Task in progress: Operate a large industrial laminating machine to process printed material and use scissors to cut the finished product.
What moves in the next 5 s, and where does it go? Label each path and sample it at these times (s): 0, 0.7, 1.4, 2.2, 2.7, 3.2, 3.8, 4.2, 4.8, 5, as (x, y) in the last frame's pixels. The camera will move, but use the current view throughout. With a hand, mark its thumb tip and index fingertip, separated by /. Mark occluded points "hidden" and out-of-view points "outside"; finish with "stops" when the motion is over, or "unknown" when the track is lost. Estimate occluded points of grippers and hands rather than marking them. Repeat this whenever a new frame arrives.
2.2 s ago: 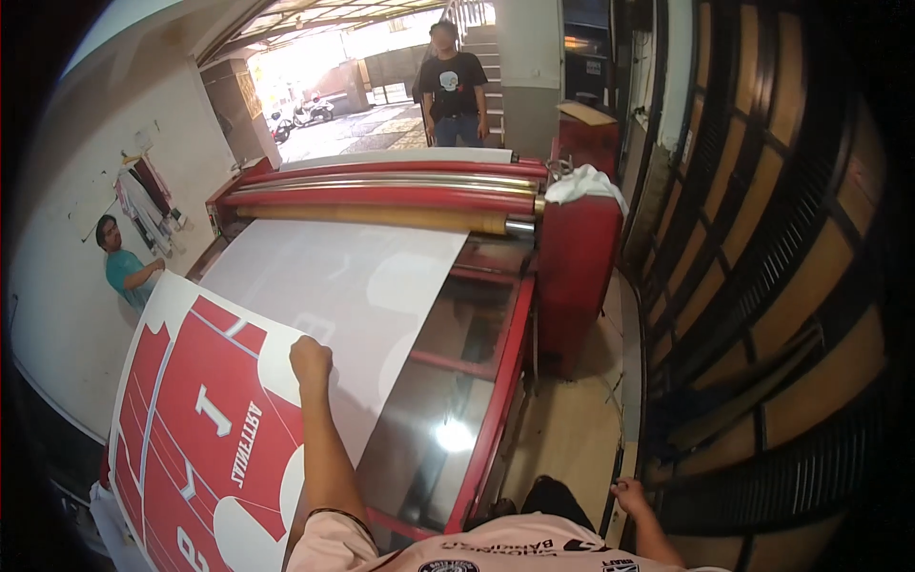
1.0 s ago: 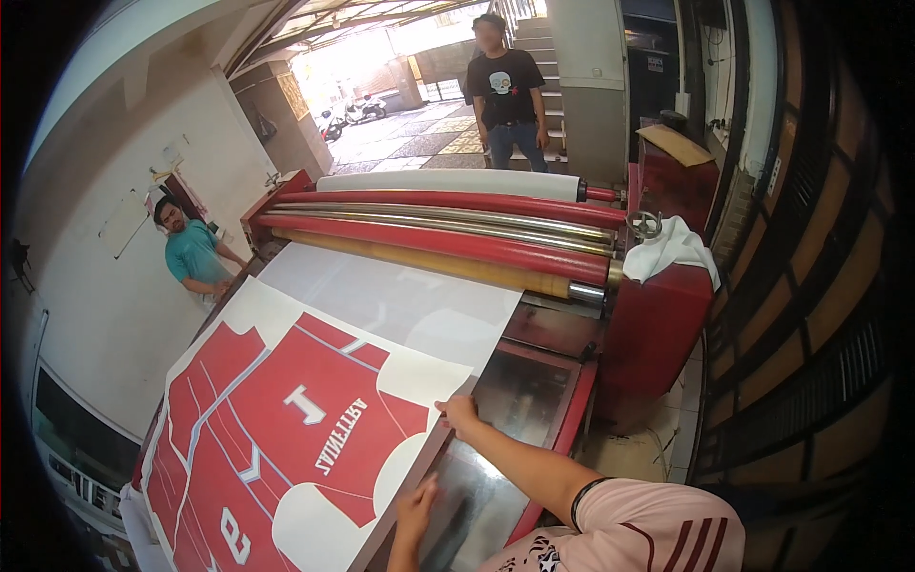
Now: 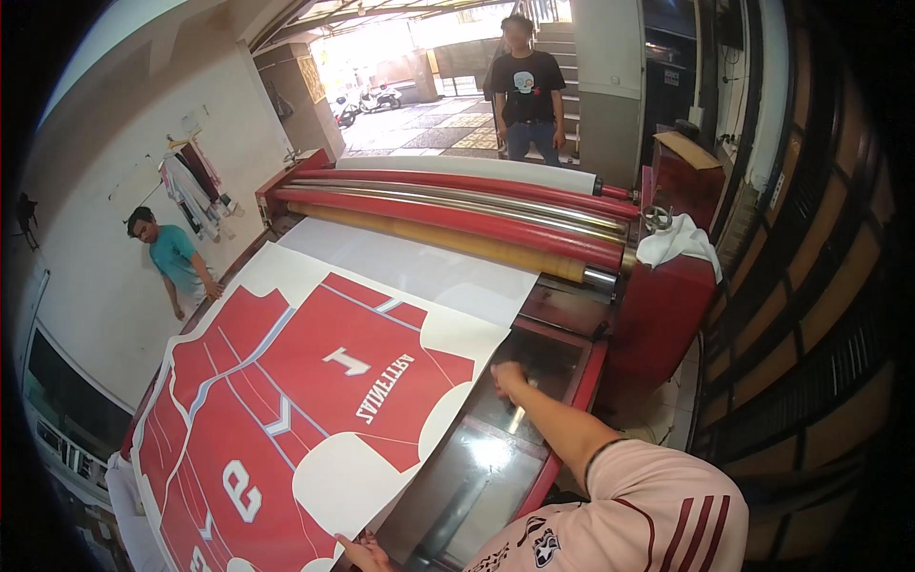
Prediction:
red and white printed jersey sheet: (293, 415) (282, 410) (283, 413) (284, 411) (260, 432) stops
left hand: (337, 536)/(355, 533) (337, 518)/(353, 512) (327, 543)/(341, 540) (336, 544)/(348, 538) outside outside outside unknown
right hand: (490, 373)/(497, 372) (618, 102)/outside (486, 431)/(491, 385) (503, 505)/(503, 468) (499, 502)/(499, 464) (541, 562)/(547, 530) outside outside outside outside

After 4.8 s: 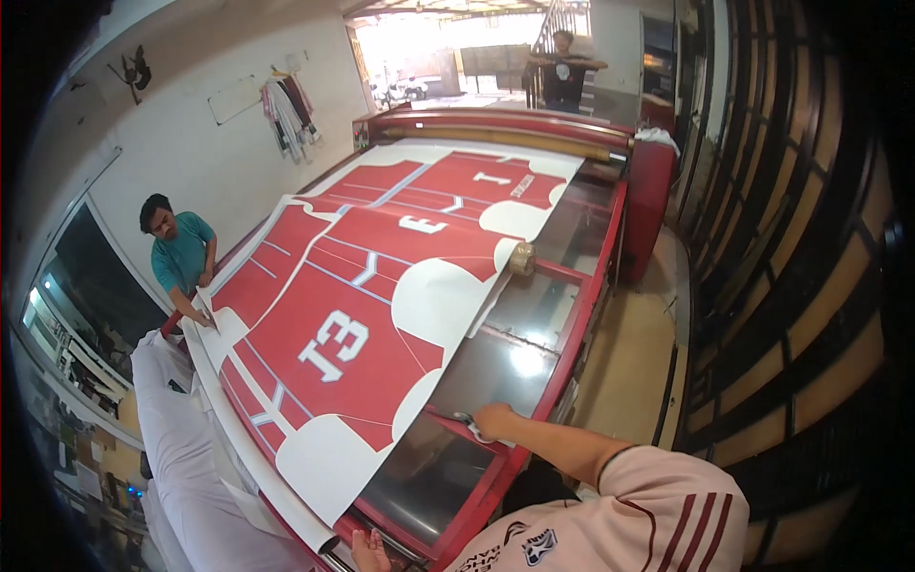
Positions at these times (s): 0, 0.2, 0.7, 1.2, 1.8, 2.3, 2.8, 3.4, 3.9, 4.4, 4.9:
red and white printed jersey sheet: (375, 265) (375, 265) (354, 279) (359, 266) (364, 270) stops
scissors with black and white handles: (467, 425) (491, 450) (478, 485) (450, 484) (439, 478) (446, 479) stops
left hand: (357, 531)/(358, 527) (345, 522)/(352, 514) (341, 503)/(352, 496) stops
right hand: (484, 431)/(483, 424) (507, 463)/(511, 456) (475, 493)/(488, 495) (468, 501)/(476, 482) (465, 495)/(461, 474) (454, 470)/(456, 436) (584, 130)/(633, 98) (569, 108)/(576, 79) (582, 215)/(597, 183) (582, 250)/(605, 208) (592, 240)/(614, 197)

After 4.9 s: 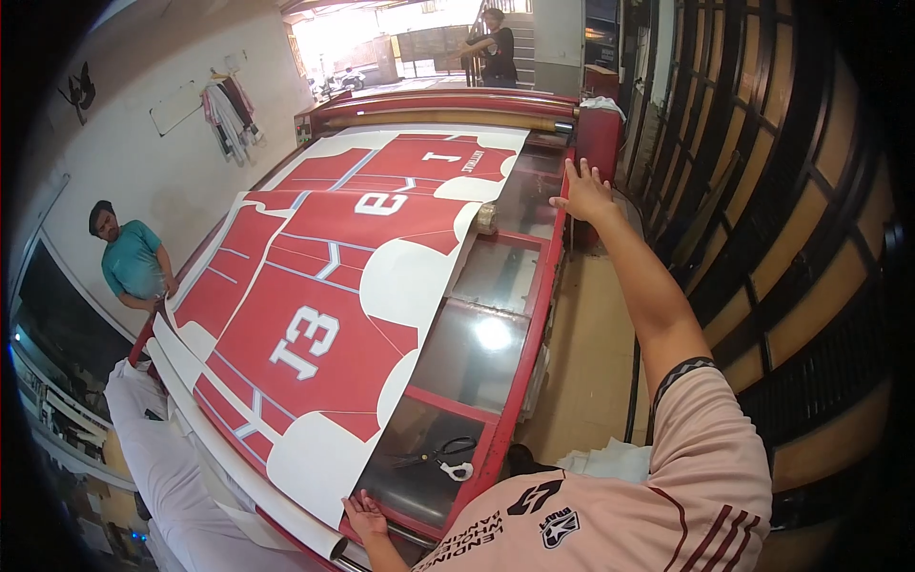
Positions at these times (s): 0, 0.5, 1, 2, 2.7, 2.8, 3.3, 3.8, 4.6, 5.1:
left hand: (339, 498)/(348, 494) (341, 502)/(348, 498) (339, 502)/(348, 498) (350, 494)/(355, 488) (357, 471)/(354, 480) (356, 468)/(349, 479) (341, 496)/(343, 498) (394, 407)/(392, 398) (380, 419)/(373, 410) (406, 487)/(386, 478)
right hand: (554, 202)/(571, 160) (578, 169)/(600, 93) (587, 180)/(588, 101) unknown

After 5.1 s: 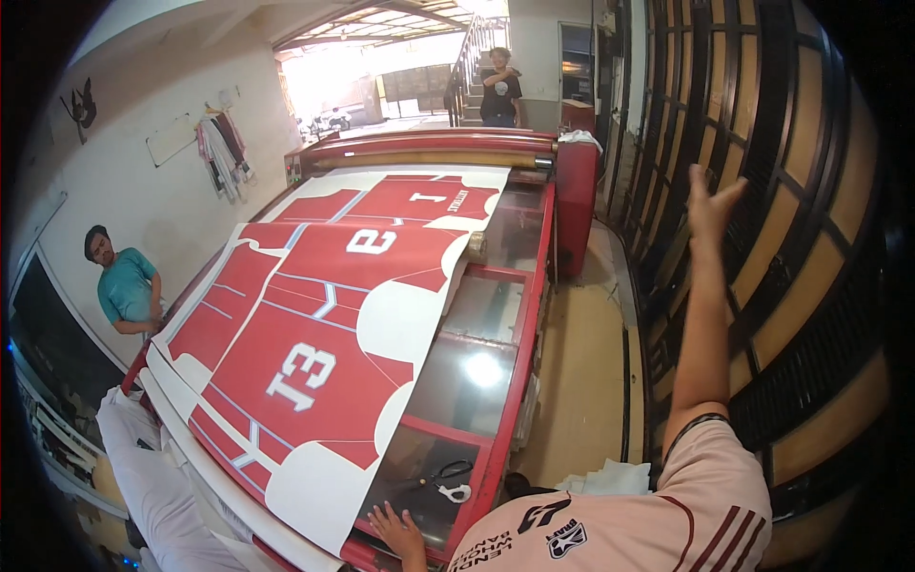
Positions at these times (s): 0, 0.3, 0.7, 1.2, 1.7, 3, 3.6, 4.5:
red and white printed jersey sheet: (329, 293) (329, 293) (329, 293) (329, 293) (320, 311) (314, 323) (312, 334) (307, 330)
scissors with black and white handles: (442, 482) (442, 482) (442, 482) (442, 482) (442, 483) (427, 495) (366, 518) (297, 483)
left hand: (406, 512)/(385, 504) (405, 512)/(386, 506) (405, 513)/(388, 505) (359, 527)/(362, 522) (342, 538)/(350, 531) (346, 510)/(357, 510) (350, 511)/(359, 515) (352, 512)/(364, 516)
right hand: (701, 164)/(748, 179) (812, 225)/(828, 252) (642, 262)/(664, 223) (500, 263)/(487, 217) (469, 483)/(452, 472) (443, 503)/(452, 505) (375, 520)/(392, 528) (294, 482)/(314, 488)

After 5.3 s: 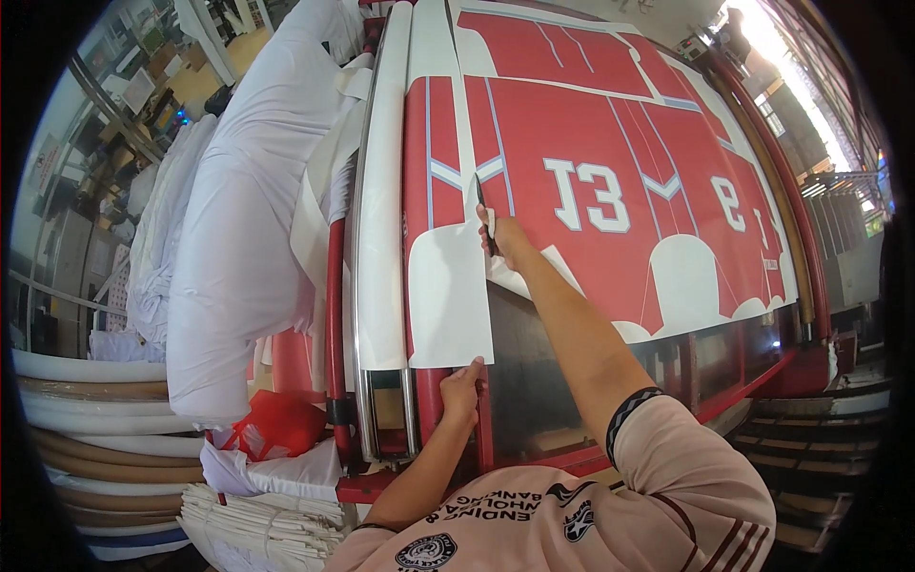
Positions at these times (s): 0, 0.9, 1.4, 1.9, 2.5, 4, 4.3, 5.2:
red and white printed jersey sheet: (622, 179) (607, 171) (639, 183) (639, 183) (656, 183) (689, 199) (718, 250) (699, 302)
scissors with black and white handles: (486, 219) (479, 131) (503, 142) (558, 392) (508, 397) (490, 451) stops
left hand: (481, 358)/(482, 371) (482, 373)/(486, 385) (448, 376)/(458, 377) (332, 349)/(335, 340) (497, 363)/(472, 330) (674, 431)/(669, 411) (689, 399)/(681, 384) (651, 486)/(653, 474)
right hand: (475, 206)/(483, 231) (462, 111)/(469, 131) (483, 129)/(494, 150) (566, 434)/(585, 428) (563, 476)/(575, 464) (774, 321)/(771, 325) (740, 437)/(747, 412) (695, 443)/(688, 441)

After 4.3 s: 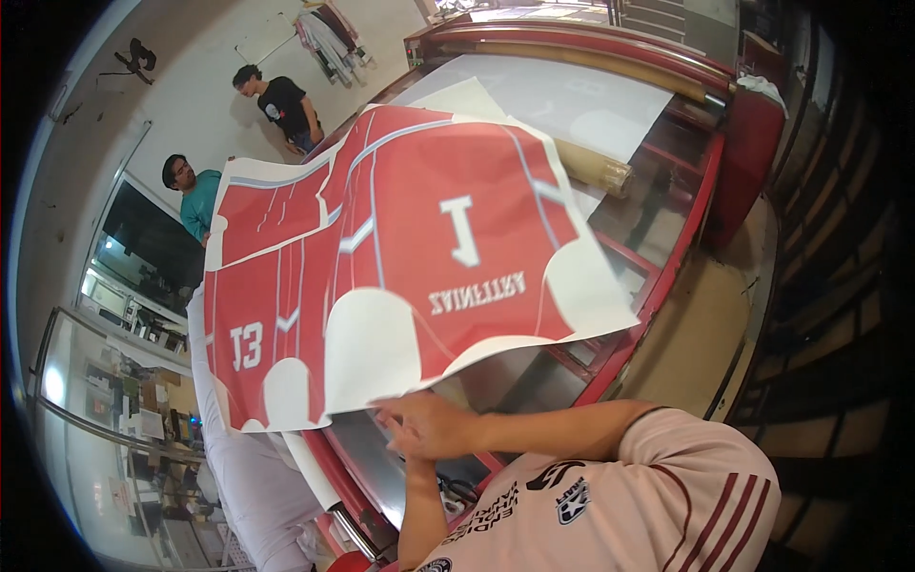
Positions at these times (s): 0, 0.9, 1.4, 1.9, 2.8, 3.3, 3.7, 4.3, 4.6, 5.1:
red and white printed jersey sheet: (372, 250) (357, 312) (356, 294) (366, 315) (374, 307) (371, 301) (360, 302) (356, 311) stops
scissors with black and white handles: (455, 493) (455, 493) (455, 493) (455, 493) (455, 493) (455, 493) (431, 481) (462, 471) (425, 446) (441, 447)
left hand: (398, 414)/(410, 398) (407, 518)/(415, 504) (321, 543)/(326, 530) (361, 520)/(364, 517) (327, 491)/(330, 490) (326, 488)/(329, 489) (336, 486)/(340, 486) (350, 507)/(336, 494) (349, 507)/(336, 495) (268, 515)/(276, 514)
right hand: (403, 436)/(388, 401) (550, 418)/(551, 418) (536, 258)/(529, 268) (496, 262)/(500, 263) (528, 311)/(529, 306) (536, 350)/(527, 345) (377, 502)/(379, 492) (396, 514)/(387, 507) (361, 489)/(352, 486) (370, 490)/(356, 475)

